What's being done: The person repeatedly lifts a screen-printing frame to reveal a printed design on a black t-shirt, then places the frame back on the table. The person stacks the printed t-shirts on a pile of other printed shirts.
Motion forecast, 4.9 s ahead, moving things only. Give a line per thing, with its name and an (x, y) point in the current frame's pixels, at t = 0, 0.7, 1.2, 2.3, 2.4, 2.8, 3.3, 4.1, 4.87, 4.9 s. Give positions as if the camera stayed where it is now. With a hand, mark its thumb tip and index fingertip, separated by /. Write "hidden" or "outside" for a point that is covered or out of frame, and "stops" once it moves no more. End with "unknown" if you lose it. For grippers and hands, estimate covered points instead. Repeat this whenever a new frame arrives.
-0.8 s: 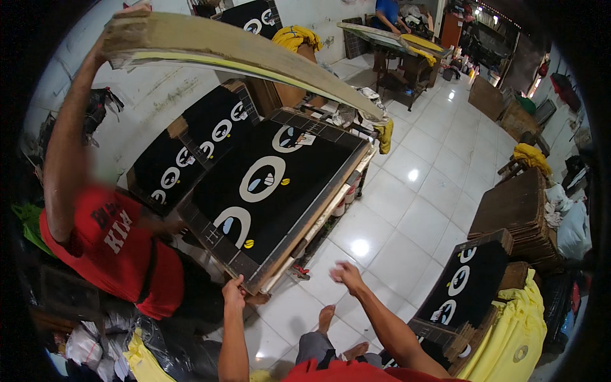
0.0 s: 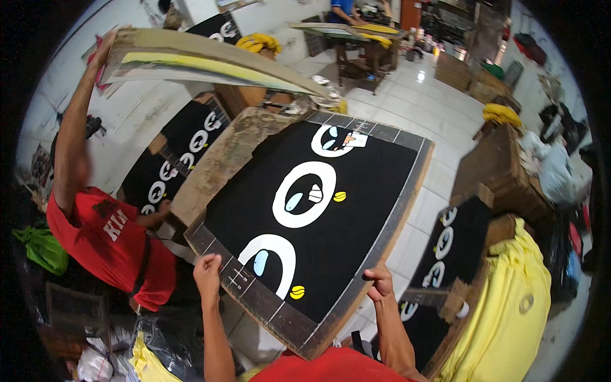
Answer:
board with black printed t-shirt: (307, 202) (487, 236) (499, 242) (385, 309) (379, 314) (383, 319) (412, 280) (422, 255) stops
left hand: (218, 257)/(216, 257) (434, 78)/(405, 77) (514, 76)/(492, 72) (376, 286)/(378, 272) (336, 301)/(335, 292) (261, 328)/(256, 325) (278, 330)/(276, 331) (280, 338)/(278, 339) (284, 328)/(283, 330) (284, 328)/(284, 330)
right hand: (367, 272)/(367, 256) outside/(468, 371) (386, 378)/(389, 362) (397, 325)/(401, 322) (394, 328)/(396, 325) (403, 327)/(407, 324) (423, 292)/(428, 290) (432, 258)/(435, 258) stops

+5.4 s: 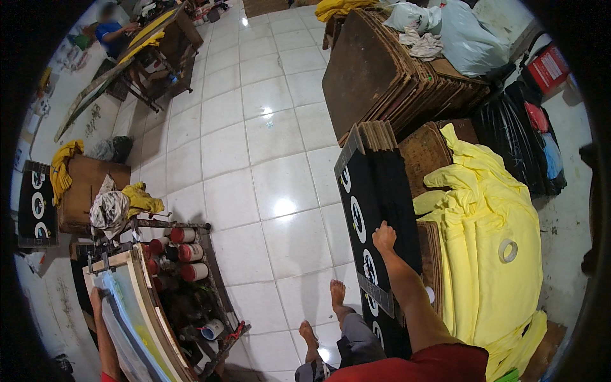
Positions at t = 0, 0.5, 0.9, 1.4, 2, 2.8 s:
left hand: outside (278, 376)/(276, 377) (270, 374)/(270, 374) outside outside outside
right hand: (378, 230)/(383, 227) (385, 253)/(394, 248) (367, 337)/(373, 333) (375, 349)/(377, 349) (391, 358)/(391, 362) (379, 346)/(382, 346)

